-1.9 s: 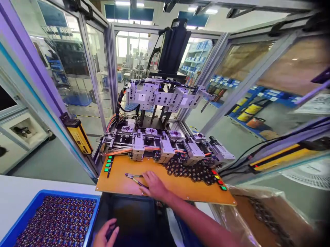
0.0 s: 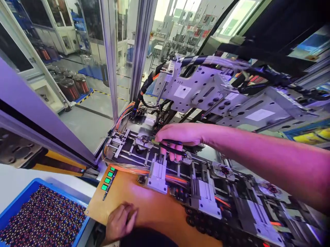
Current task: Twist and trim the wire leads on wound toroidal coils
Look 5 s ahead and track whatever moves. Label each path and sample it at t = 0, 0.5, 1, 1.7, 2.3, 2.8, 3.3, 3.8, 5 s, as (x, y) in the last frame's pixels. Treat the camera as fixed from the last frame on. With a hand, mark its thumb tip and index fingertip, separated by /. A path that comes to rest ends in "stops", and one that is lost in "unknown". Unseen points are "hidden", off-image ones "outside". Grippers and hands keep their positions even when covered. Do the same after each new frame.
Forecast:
black-handled wire cutters: (169, 146) (167, 146) (165, 147) (236, 166) (232, 166) (240, 168) outside outside outside
left hand: (133, 211)/(135, 206) (135, 212)/(134, 207) (134, 211)/(134, 207) (135, 209)/(133, 198) (134, 208)/(132, 196) (134, 209)/(133, 200) (137, 208)/(134, 202) (138, 206)/(134, 201) unknown
right hand: (155, 141)/(158, 152) (157, 143)/(159, 150) (155, 144)/(158, 150) (210, 160)/(221, 169) (207, 162)/(219, 168) (210, 162)/(222, 169) (288, 192)/(309, 198) (282, 183)/(307, 196) outside

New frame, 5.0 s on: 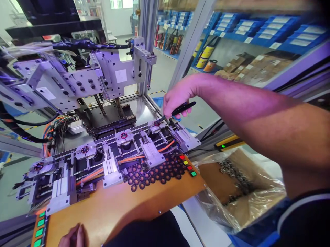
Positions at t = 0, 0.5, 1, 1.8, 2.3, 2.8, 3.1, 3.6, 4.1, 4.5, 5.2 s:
black-handled wire cutters: (178, 110) (177, 111) (149, 149) (110, 214) stops
copper-wound toroidal coil: (38, 166) (38, 166) (38, 166) (38, 166) (38, 171) (38, 176) outside (70, 235) stops
copper-wound toroidal coil: (85, 150) (85, 150) (85, 150) (85, 150) (81, 158) (75, 186) (70, 212) (82, 226) stops
copper-wound toroidal coil: (124, 136) (124, 136) (124, 136) (124, 136) (124, 136) (124, 136) (124, 136) (124, 136) (122, 139) (124, 137) outside
copper-wound toroidal coil: (157, 124) (157, 124) (157, 124) (157, 124) (157, 124) (157, 124) (157, 124) (157, 124) (154, 126) (155, 125) (88, 245)
right hand: (163, 119)/(176, 119) (164, 122)/(174, 120) (158, 166)/(144, 160) (115, 218)/(108, 214) (83, 165)/(82, 160) unknown

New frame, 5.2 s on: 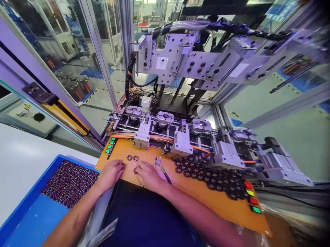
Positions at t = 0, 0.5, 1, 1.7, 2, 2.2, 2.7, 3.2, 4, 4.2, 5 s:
black unwound ring core: hidden hidden (166, 177) (142, 114) (133, 110) stops
black unwound ring core: hidden hidden hidden hidden hidden hidden hidden hidden (176, 179) (166, 176) (166, 113)
left hand: (124, 170)/(126, 169) (125, 174)/(124, 165) (163, 193)/(161, 167) (128, 163)/(123, 152) (130, 165)/(123, 153) (129, 165)/(123, 154) (129, 164)/(124, 154) (137, 118)/(138, 110) (173, 187)/(172, 173) (167, 184)/(167, 172) (122, 170)/(119, 162)
right hand: (136, 174)/(136, 176) (184, 174)/(181, 171) (173, 182)/(168, 179) (143, 119)/(142, 122) (133, 111)/(133, 112) (135, 112)/(134, 112) (137, 113)/(134, 114) (179, 131)/(166, 115) (178, 184)/(178, 184) (168, 184)/(166, 182) (166, 116)/(165, 117)

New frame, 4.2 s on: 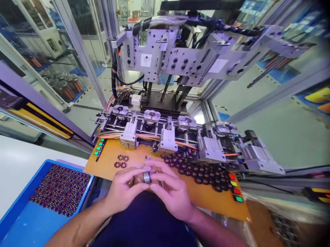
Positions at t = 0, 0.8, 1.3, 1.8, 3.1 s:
black unwound ring core: (147, 177) (151, 112) stops
left hand: (149, 184)/(150, 172) (109, 172)/(107, 164) (104, 171)/(98, 160) (99, 167)/(89, 154) (161, 196)/(162, 180)
right hand: (149, 184)/(146, 183) (152, 114)/(151, 116) (148, 116)/(150, 116) (158, 120)/(148, 117) (169, 185)/(165, 184)

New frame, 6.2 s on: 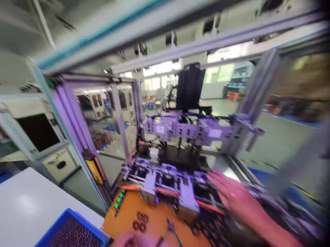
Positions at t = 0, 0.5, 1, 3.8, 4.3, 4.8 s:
black unwound ring core: hidden hidden (183, 239) (255, 185) (253, 188) (253, 188)
left hand: (129, 230)/(127, 223) (140, 245)/(138, 231) outside/(179, 226) unknown
right hand: (219, 187)/(204, 180) outside (189, 241)/(180, 239) (274, 198)/(251, 181) (270, 199)/(247, 183) (220, 185)/(203, 175)

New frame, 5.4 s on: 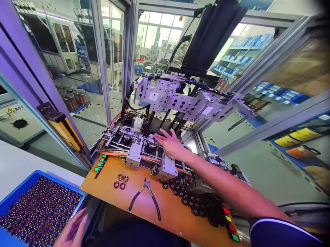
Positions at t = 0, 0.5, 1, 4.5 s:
left hand: (86, 217)/(85, 210) (89, 214)/(88, 206) (107, 201)/(105, 193) (110, 183)/(107, 171)
right hand: (165, 145)/(152, 138) (138, 136)/(128, 130) (164, 148)/(151, 139) unknown

